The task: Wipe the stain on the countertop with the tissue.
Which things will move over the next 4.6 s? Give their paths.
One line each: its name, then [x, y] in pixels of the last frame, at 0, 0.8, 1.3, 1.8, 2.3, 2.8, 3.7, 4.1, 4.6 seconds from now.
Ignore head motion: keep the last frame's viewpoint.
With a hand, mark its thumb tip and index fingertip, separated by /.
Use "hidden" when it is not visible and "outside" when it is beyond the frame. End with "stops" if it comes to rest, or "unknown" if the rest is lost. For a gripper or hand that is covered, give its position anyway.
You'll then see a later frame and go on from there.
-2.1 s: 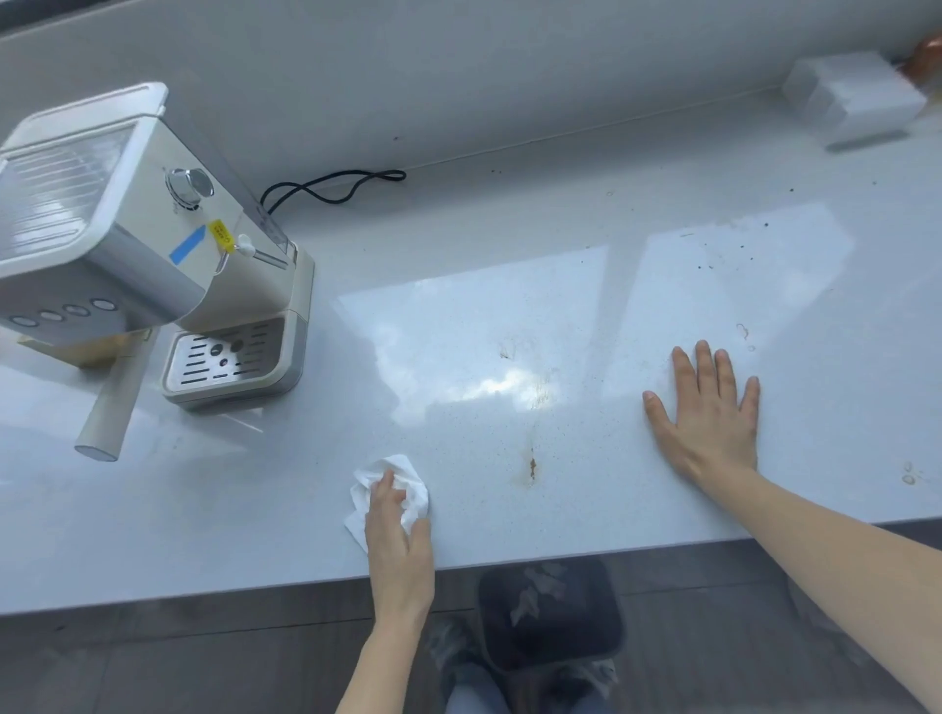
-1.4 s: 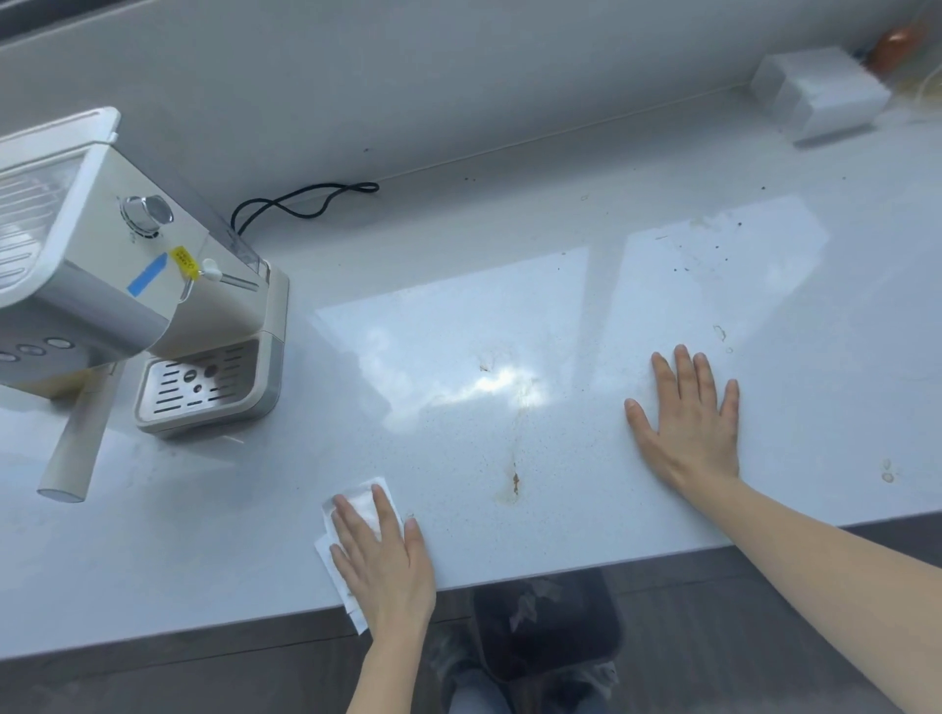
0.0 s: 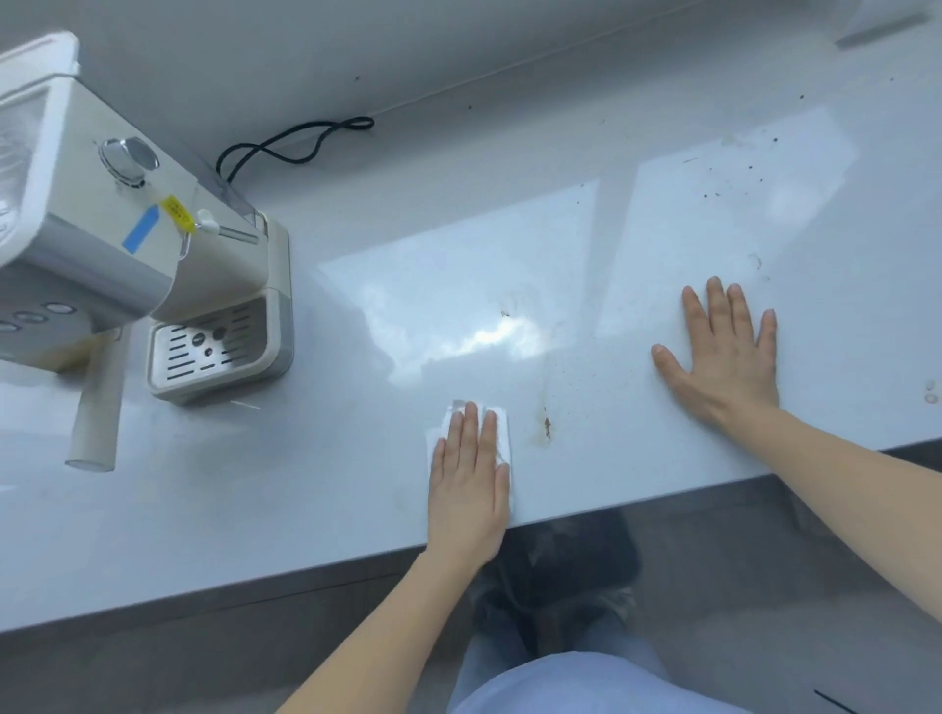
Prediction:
white paper tissue: [471, 445] [423, 303] [543, 287] [563, 393] [567, 465] [526, 507] [503, 457] [380, 388] [440, 349]
left hand: [493, 459]/[482, 409] [440, 307]/[435, 271] [545, 312]/[572, 277] [563, 415]/[593, 379] [583, 495]/[601, 444] [525, 524]/[566, 500] [555, 476]/[512, 422] [437, 391]/[396, 354] [478, 374]/[450, 323]

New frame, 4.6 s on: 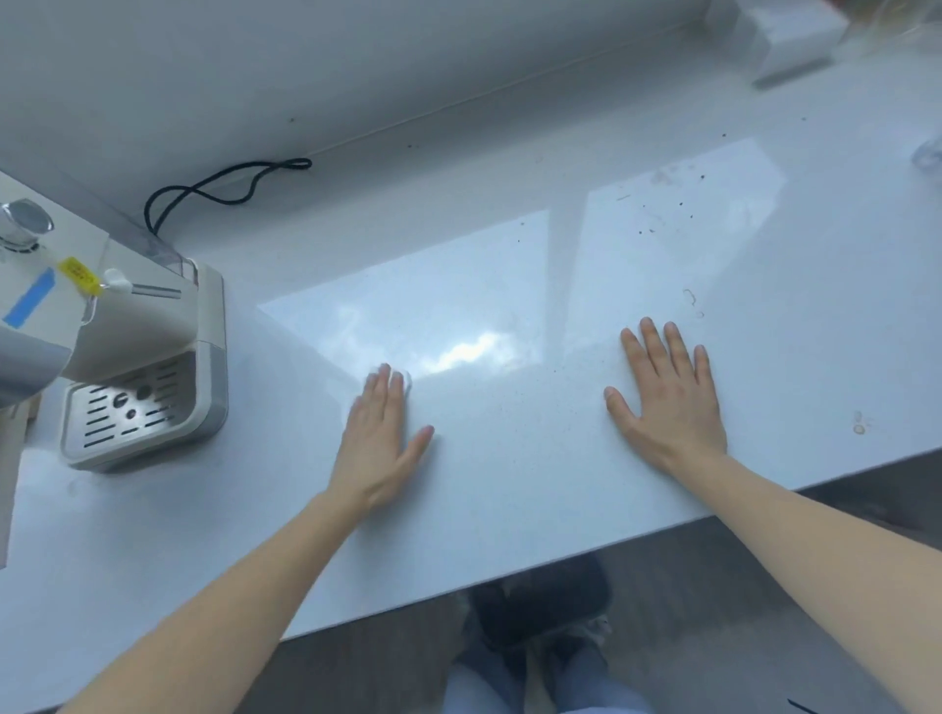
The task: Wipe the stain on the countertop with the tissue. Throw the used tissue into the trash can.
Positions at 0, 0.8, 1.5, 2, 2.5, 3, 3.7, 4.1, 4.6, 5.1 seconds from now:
white paper tissue: [384, 397] [382, 356] [548, 372] [617, 307] [551, 257] [359, 346] [519, 459] [338, 345] [434, 479] [548, 522]
left hand: [425, 422]/[394, 369] [436, 370]/[391, 330] [559, 432]/[578, 369] [614, 358]/[648, 314] [563, 289]/[572, 244] [384, 361]/[371, 319] [565, 504]/[545, 437] [370, 357]/[346, 323] [485, 499]/[449, 441] [550, 571]/[578, 494]
right hand: [616, 387]/[635, 330] [617, 389]/[634, 332] [617, 385]/[632, 330] [616, 385]/[634, 336] [628, 381]/[638, 335] [624, 385]/[637, 333] [616, 384]/[633, 336] [613, 384]/[632, 334] [611, 386]/[628, 337] [584, 522]/[555, 496]

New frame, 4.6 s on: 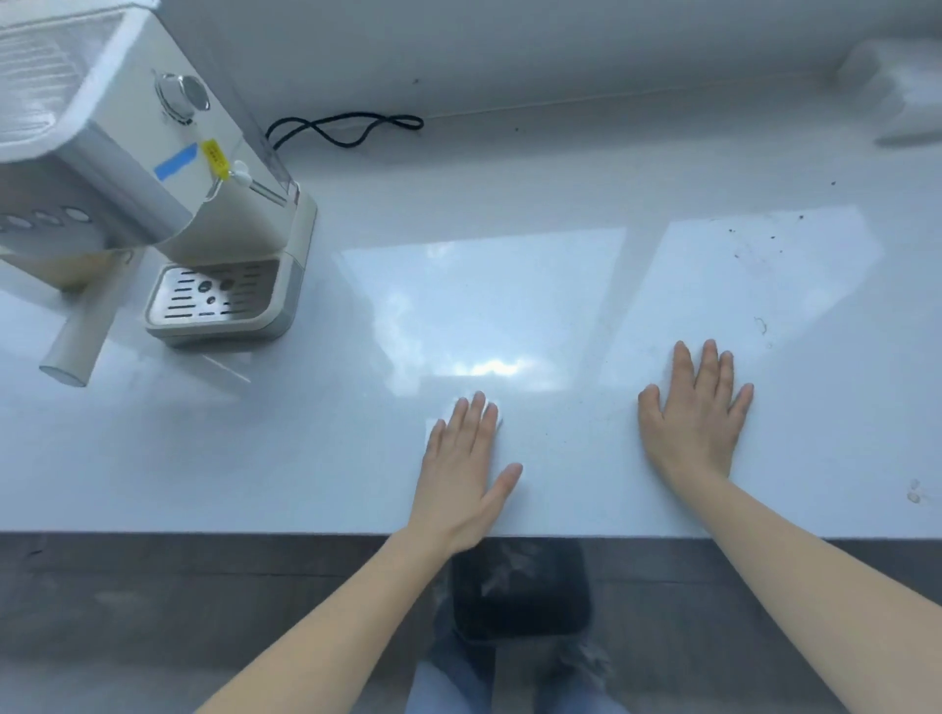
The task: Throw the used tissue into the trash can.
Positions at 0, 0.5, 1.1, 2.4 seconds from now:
white paper tissue: [467, 427] [566, 496] [543, 623] [532, 621]
left hand: [511, 457]/[489, 396] [556, 545]/[603, 476] [521, 576]/[566, 574] [520, 629]/[522, 615]
right hand: [659, 388]/[687, 346] [604, 503]/[582, 471] [578, 593]/[553, 580] [547, 635]/[541, 631]

